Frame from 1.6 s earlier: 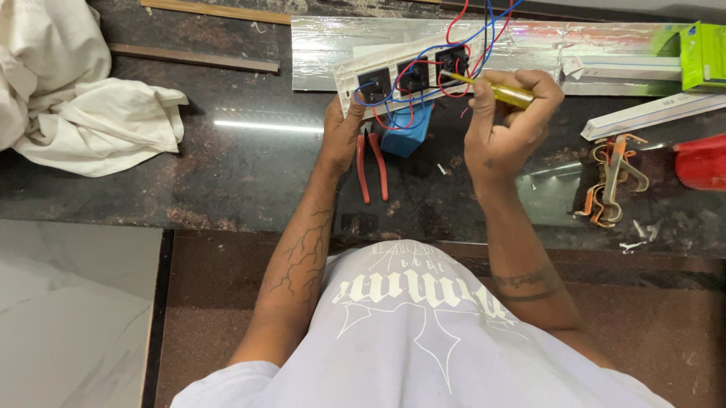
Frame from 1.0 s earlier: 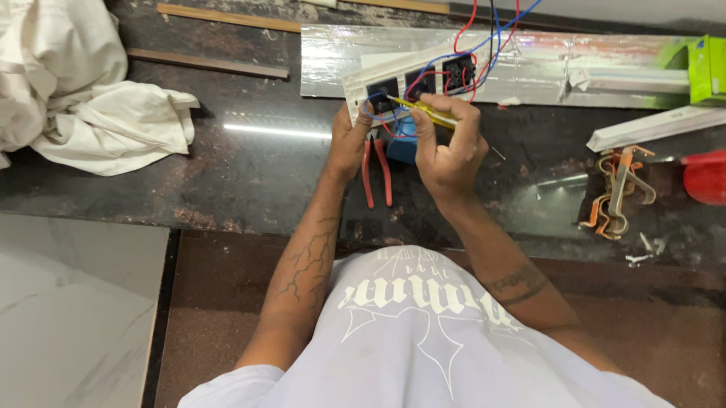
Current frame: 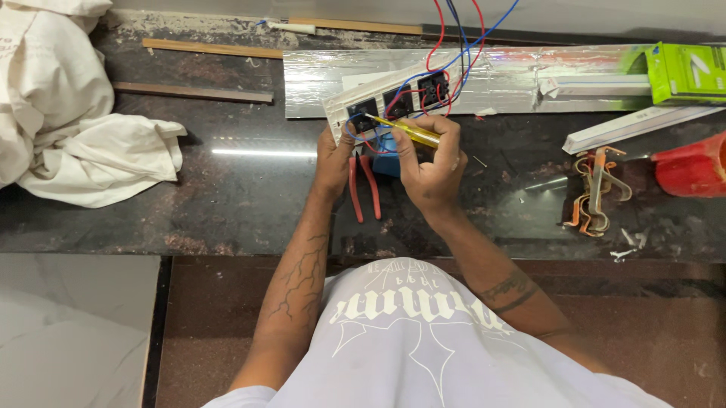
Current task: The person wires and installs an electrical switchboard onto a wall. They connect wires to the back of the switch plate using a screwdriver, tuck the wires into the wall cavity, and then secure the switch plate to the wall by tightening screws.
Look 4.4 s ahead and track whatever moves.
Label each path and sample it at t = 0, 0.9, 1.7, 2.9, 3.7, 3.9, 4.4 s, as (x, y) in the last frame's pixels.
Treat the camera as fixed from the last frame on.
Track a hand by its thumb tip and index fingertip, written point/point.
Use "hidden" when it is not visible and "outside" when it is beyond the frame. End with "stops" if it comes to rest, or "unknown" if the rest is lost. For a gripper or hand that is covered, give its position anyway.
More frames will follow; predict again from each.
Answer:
white switch plate with sockets: (391, 102) (393, 100) (430, 137) (472, 164) (415, 99) (424, 60) outside
yellow screwdriver: (405, 130) (493, 127) (449, 189) (437, 200) stops
bundle of red, blue and black wires: (463, 43) (463, 43) (493, 42) (434, 21) outside outside outside
left hand: (350, 125)/(363, 112) (343, 117)/(358, 106) (390, 200)/(367, 140) (454, 76)/(420, 23) outside outside outside
right hand: (397, 132)/(420, 122) (494, 123)/(524, 113) (444, 183)/(470, 156) (508, 151)/(491, 152) outside outside outside

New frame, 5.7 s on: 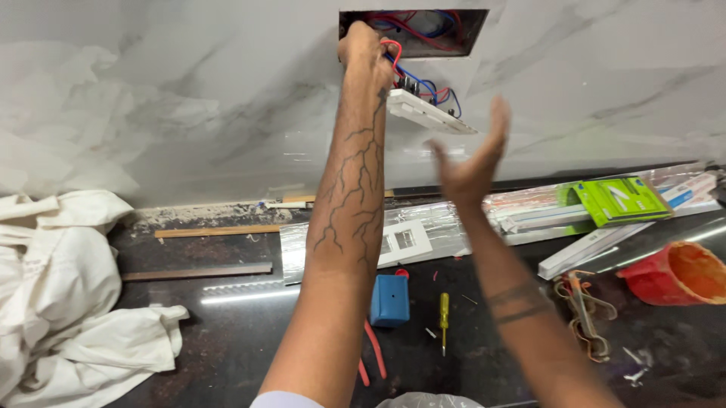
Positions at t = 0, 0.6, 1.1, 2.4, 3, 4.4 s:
white switch plate with sockets: (429, 111) (436, 95) (436, 97) (417, 88) (424, 81) (413, 82)
bundle of red, blue and black wires: (403, 48) (414, 48) (410, 47) (438, 44) (427, 46) (409, 50)
left hand: (371, 30)/(370, 26) (383, 27)/(392, 21) (380, 53)/(381, 50) (388, 43)/(403, 9) (369, 44)/(365, 53) (375, 101)/(405, 84)
right hand: (427, 142)/(500, 105) (465, 82)/(483, 59) (475, 79)/(453, 69) (438, 87)/(439, 79) (443, 77)/(488, 46) (437, 106)/(463, 67)

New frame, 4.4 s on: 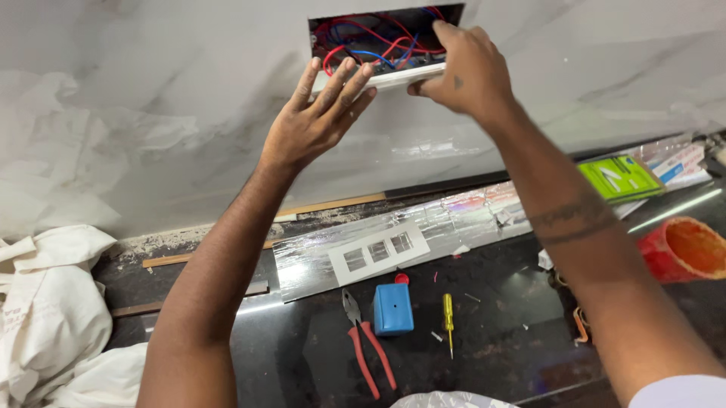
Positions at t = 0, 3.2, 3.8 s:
white switch plate with sockets: (383, 78) (382, 101) (397, 73)
left hand: (345, 102)/(375, 83) (355, 110)/(357, 78) (370, 105)/(355, 50)

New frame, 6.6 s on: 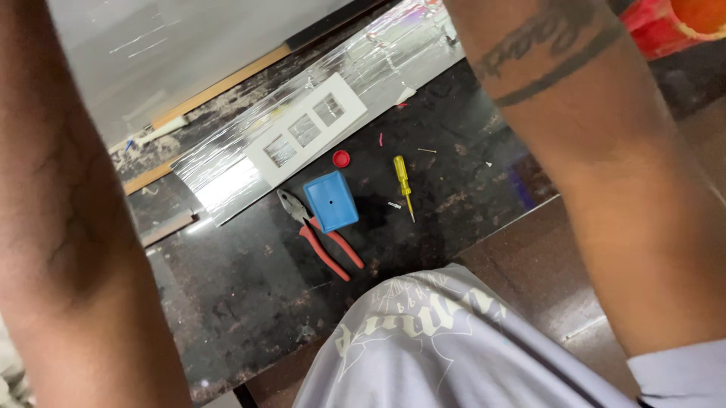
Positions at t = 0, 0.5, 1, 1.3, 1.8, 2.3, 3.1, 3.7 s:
yellow screwdriver: (405, 186) (405, 186) (394, 200) (427, 43) outside outside outside outside

